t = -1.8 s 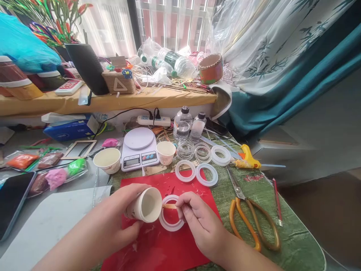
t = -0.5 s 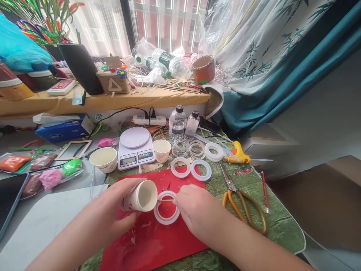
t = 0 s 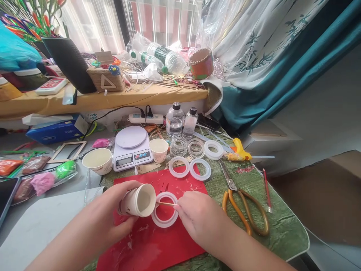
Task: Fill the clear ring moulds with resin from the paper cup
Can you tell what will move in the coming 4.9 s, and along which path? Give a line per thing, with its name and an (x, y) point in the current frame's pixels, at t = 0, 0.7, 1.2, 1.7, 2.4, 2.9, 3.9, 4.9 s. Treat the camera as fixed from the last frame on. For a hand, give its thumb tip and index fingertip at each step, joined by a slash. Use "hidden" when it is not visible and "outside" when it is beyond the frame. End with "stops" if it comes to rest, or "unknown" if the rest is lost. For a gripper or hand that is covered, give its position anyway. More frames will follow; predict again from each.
left hand: (129, 212)/(139, 187) (128, 214)/(141, 192) (127, 214)/(141, 190) (125, 217)/(140, 191) (125, 215)/(142, 190) (125, 213)/(145, 191) (124, 215)/(143, 191) (123, 216)/(138, 190)

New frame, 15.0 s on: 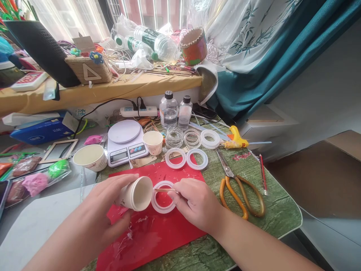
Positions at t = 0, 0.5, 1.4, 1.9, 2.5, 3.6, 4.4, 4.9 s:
wooden stirring stick: (164, 190) (164, 191) (165, 194) (166, 193) (170, 187) (172, 191) stops
right hand: (172, 191)/(183, 205) (171, 195)/(178, 208) (170, 199)/(169, 206) (171, 195)/(164, 196) (176, 189)/(175, 193) (176, 191)/(179, 197) unknown

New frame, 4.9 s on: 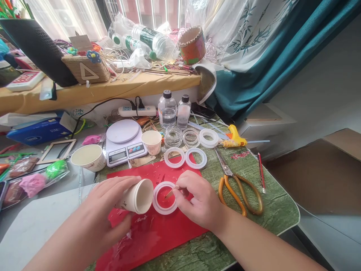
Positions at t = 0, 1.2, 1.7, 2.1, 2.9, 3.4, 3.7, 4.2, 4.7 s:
wooden stirring stick: (172, 192) (172, 192) (172, 192) (172, 192) (171, 191) (172, 191) (172, 191) (173, 191) (175, 184)
right hand: (176, 191)/(179, 197) (176, 191)/(179, 198) (176, 191)/(179, 199) (176, 191)/(179, 198) (176, 191)/(180, 198) (176, 191)/(181, 198) (177, 190)/(180, 198) (178, 189)/(182, 197) (183, 184)/(183, 190)

